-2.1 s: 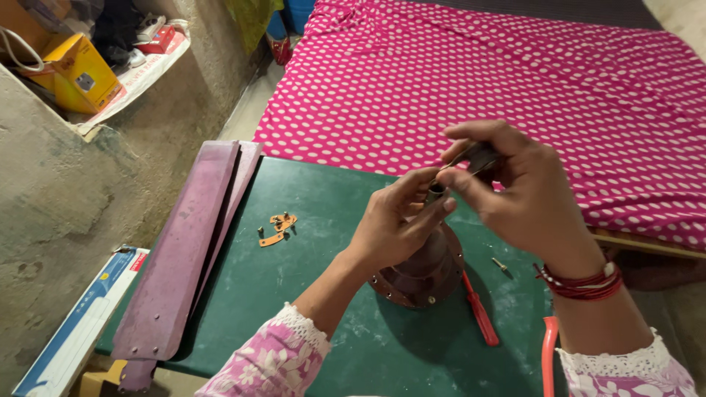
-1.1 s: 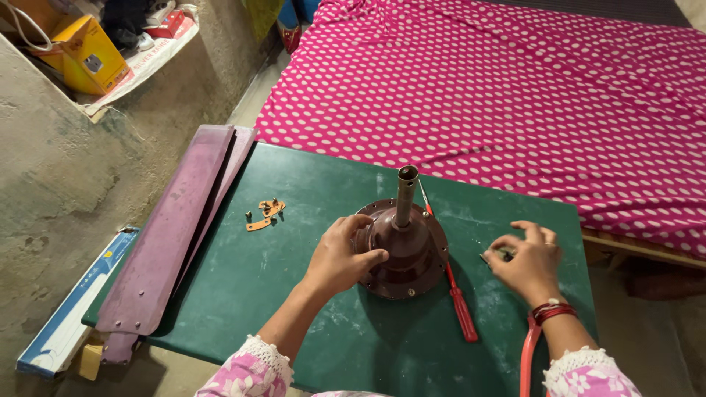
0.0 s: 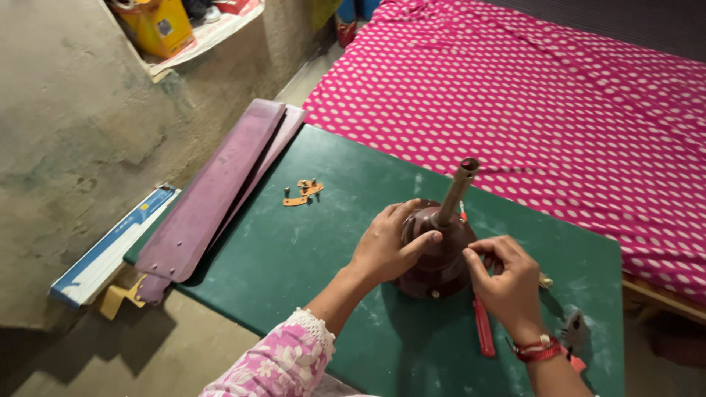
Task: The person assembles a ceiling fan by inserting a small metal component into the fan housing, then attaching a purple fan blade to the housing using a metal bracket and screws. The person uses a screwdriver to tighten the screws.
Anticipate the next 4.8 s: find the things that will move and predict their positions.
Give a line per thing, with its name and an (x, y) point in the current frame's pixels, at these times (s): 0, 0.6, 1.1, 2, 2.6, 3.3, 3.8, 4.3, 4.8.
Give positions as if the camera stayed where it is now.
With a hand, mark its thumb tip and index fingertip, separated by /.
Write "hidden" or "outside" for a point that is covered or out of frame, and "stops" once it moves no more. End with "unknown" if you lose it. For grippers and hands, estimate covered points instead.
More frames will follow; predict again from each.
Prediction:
purple fan blade: (212, 193) (212, 193) (212, 193) (231, 183) (227, 181) (232, 168) (199, 152) (207, 241) (219, 255)
left hand: (438, 237)/(418, 201) (261, 224)/(206, 189) (256, 221)/(214, 187) (255, 212)/(225, 184) (250, 205)/(227, 185) (230, 176)/(229, 168) (206, 168)/(208, 161) (215, 274)/(206, 275) (246, 303)/(238, 304)
right hand: (468, 251)/(472, 248) (369, 260)/(371, 257) (318, 200)/(321, 191) (252, 236)/(259, 232) (240, 228)/(262, 218) (253, 217)/(262, 214) (293, 220)/(291, 217) (360, 274)/(358, 266) (374, 277)/(371, 274)

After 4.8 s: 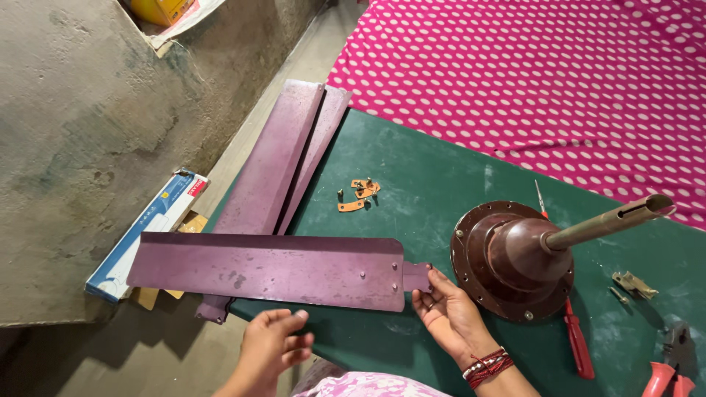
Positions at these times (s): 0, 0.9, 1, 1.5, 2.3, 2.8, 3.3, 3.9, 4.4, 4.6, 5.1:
purple fan blade: (274, 270) (164, 251) (161, 259) (247, 294) (255, 295) (259, 292) (256, 291) (255, 287) (250, 283) stops
brown fan motor housing with rod: (518, 257) (518, 257) (518, 257) (518, 257) (518, 257) (509, 255) (510, 255) (496, 247) stops
left hand: (303, 313)/(292, 312) (266, 263)/(268, 260) (260, 284)/(264, 277) (279, 330)/(300, 262) (292, 330)/(320, 262) (298, 334)/(318, 260) (401, 277)/(402, 243) (435, 249)/(431, 222) (345, 217)/(336, 204) (348, 217)/(340, 208) (349, 215)/(342, 209)
right hand: (434, 273)/(430, 269) (449, 277)/(429, 271) (449, 269)/(424, 269) (426, 269)/(423, 263) (496, 322)/(491, 325) (535, 305)/(530, 305) (513, 308)/(505, 304) (467, 316)/(465, 316) (398, 226)/(398, 218) (382, 217)/(379, 210) (363, 207)/(362, 202)

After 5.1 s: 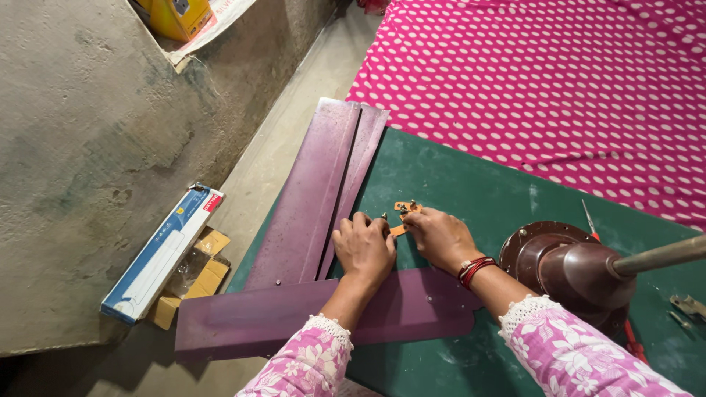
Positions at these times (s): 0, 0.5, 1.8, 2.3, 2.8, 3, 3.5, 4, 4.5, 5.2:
curved orange bracket plate: (398, 230) (401, 231) (509, 281) (503, 278) (499, 279) (499, 279) (495, 278) (497, 277) (498, 284) (498, 284)
left hand: (392, 235)/(385, 228) (391, 238)/(384, 228) (486, 258)/(493, 253) (487, 283)/(481, 266) (489, 286)/(491, 261) (489, 287)/(490, 262) (489, 287)/(489, 261) (492, 287)/(488, 256) (381, 362)/(397, 262) (368, 349)/(384, 274)
right hand: (408, 226)/(405, 221) (413, 229)/(415, 225) (511, 314)/(509, 294) (505, 321)/(500, 291) (503, 324)/(499, 287) (504, 323)/(499, 288) (504, 324)/(498, 288) (506, 322)/(503, 286) (512, 311)/(513, 305) (467, 337)/(457, 321)

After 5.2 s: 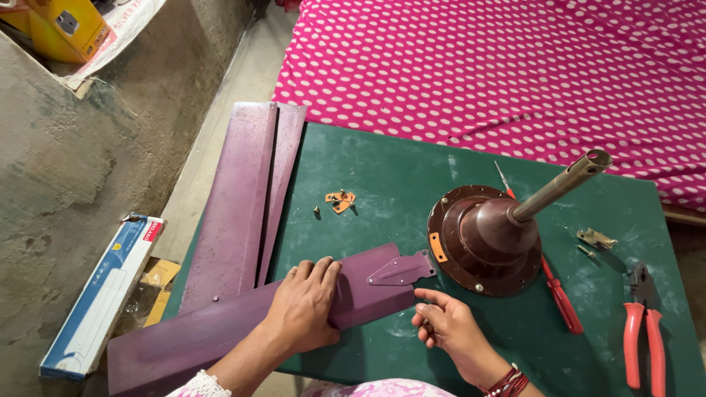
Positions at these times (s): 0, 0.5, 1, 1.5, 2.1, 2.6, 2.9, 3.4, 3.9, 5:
purple fan blade: (263, 321) (261, 321) (253, 323) (263, 294) (261, 294) (259, 299) (259, 302) (259, 303) (257, 302) (253, 301)
small metal screw: hidden hidden hidden hidden (457, 298) (465, 287) (466, 274) (445, 253) stops
left hand: (332, 338)/(335, 262) (335, 351)/(339, 259) (325, 342)/(338, 264) (333, 315)/(359, 251) (337, 315)/(364, 250) (337, 320)/(364, 254) stops
right hand: (423, 306)/(415, 294) (420, 296)/(412, 292) (421, 306)/(414, 294) (450, 314)/(439, 307) (464, 302)/(457, 293) (472, 289)/(467, 278) (473, 278)/(471, 267) (452, 256)/(453, 236) (446, 258)/(442, 231) (447, 257)/(443, 231)

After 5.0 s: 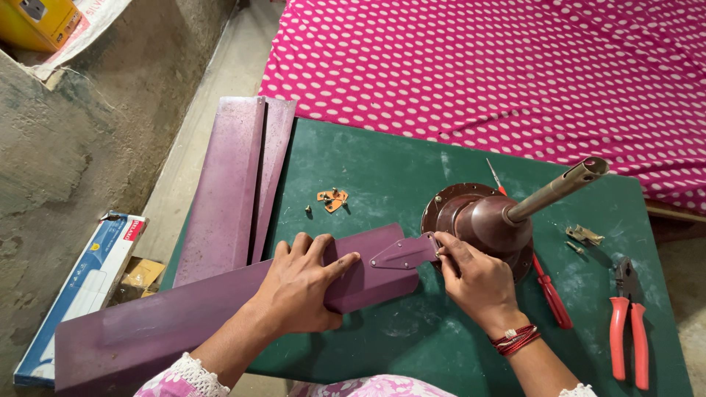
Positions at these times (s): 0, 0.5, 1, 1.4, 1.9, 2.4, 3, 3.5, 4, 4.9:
right hand: (442, 256)/(438, 231) (441, 258)/(438, 251) (438, 257)/(444, 254) (440, 260)/(437, 247) stops

